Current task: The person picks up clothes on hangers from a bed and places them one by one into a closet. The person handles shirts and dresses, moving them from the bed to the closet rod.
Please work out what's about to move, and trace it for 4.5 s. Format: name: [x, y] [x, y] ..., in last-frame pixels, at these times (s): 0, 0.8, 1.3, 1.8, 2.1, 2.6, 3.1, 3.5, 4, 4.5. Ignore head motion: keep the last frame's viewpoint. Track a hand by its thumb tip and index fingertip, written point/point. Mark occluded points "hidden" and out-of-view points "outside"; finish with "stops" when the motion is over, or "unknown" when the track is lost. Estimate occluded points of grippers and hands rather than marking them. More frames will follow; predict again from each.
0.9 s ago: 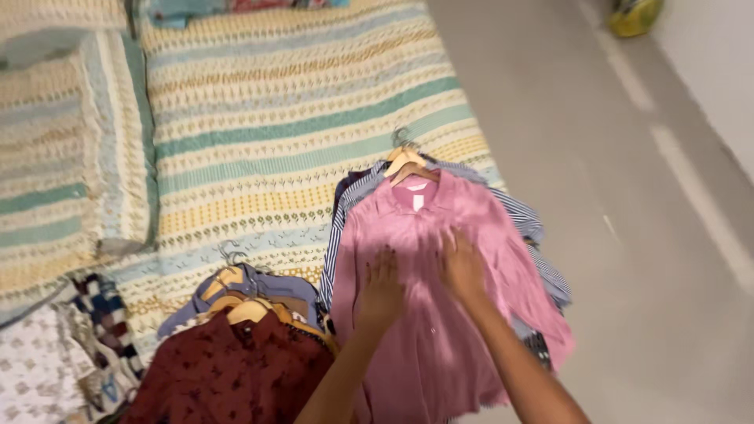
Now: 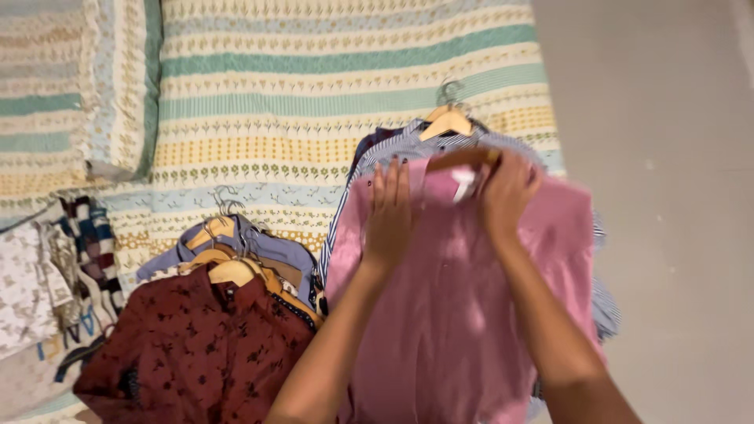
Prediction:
pink shirt on a wooden hanger: [454, 277] outside outside outside hidden hidden hidden hidden hidden hidden
left hand: [425, 203]/[404, 168] outside outside unknown
right hand: [487, 167]/[501, 155] outside outside outside unknown

